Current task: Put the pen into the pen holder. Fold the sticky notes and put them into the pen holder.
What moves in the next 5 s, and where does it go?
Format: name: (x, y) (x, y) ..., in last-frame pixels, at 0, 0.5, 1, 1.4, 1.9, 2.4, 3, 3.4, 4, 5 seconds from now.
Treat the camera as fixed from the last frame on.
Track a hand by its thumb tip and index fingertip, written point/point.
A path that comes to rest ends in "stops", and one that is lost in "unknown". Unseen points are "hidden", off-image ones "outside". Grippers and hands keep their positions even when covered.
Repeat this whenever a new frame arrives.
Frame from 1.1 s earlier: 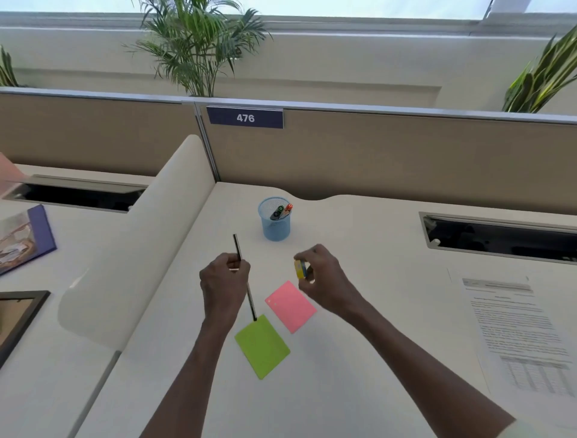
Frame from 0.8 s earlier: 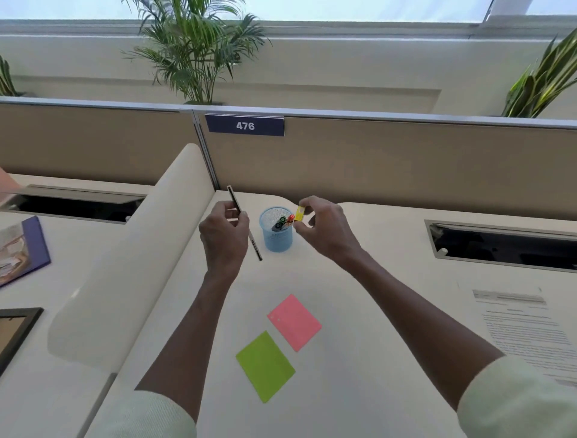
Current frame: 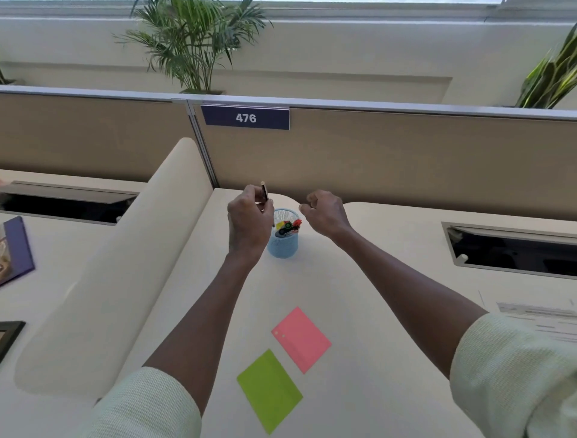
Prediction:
black pen: (269, 209) (271, 218) (273, 227) stops
pink sticky notes: (301, 340) (301, 340) (301, 340) (300, 341) (342, 362) (372, 360) (363, 364) (342, 384) (341, 388) (341, 364)
green sticky notes: (270, 391) (270, 391) (270, 391) (269, 391) (298, 394) (308, 407) (322, 405) (330, 408) (343, 413) (341, 347)
left hand: (269, 200)/(265, 196) (276, 203)/(265, 213) (249, 339)/(243, 334) (280, 392)/(224, 364) (301, 390)/(263, 373) (312, 394)/(315, 368) (308, 382)/(296, 390) (309, 387)/(302, 378) (317, 386)/(322, 381) (315, 361)/(317, 343)
right hand: (303, 204)/(310, 199) (321, 217)/(325, 214) (306, 309)/(310, 294) (293, 366)/(304, 336) (329, 386)/(359, 344) (358, 383)/(391, 345) (361, 374)/(375, 356) (350, 387)/(366, 366) (351, 392)/(359, 380) (358, 360)/(352, 345)

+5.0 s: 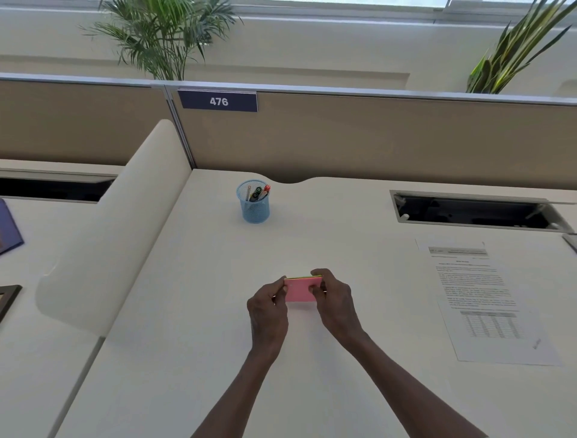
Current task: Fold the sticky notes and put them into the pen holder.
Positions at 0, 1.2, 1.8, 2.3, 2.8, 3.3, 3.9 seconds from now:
pink sticky notes: (303, 290) (288, 188) (274, 176) (264, 174) (263, 181) (264, 190) (263, 192)
green sticky notes: (303, 278) hidden hidden (265, 185) (263, 193) (261, 199) (260, 200)
left hand: (282, 289)/(283, 276) (261, 219)/(229, 189) (270, 208)/(226, 180) (266, 201)/(226, 184) stops
right hand: (316, 287)/(311, 276) (308, 184)/(303, 187) (283, 172)/(285, 174) (278, 164)/(279, 162) (275, 175)/(273, 177) (257, 189)/(272, 189) (260, 191)/(271, 196)

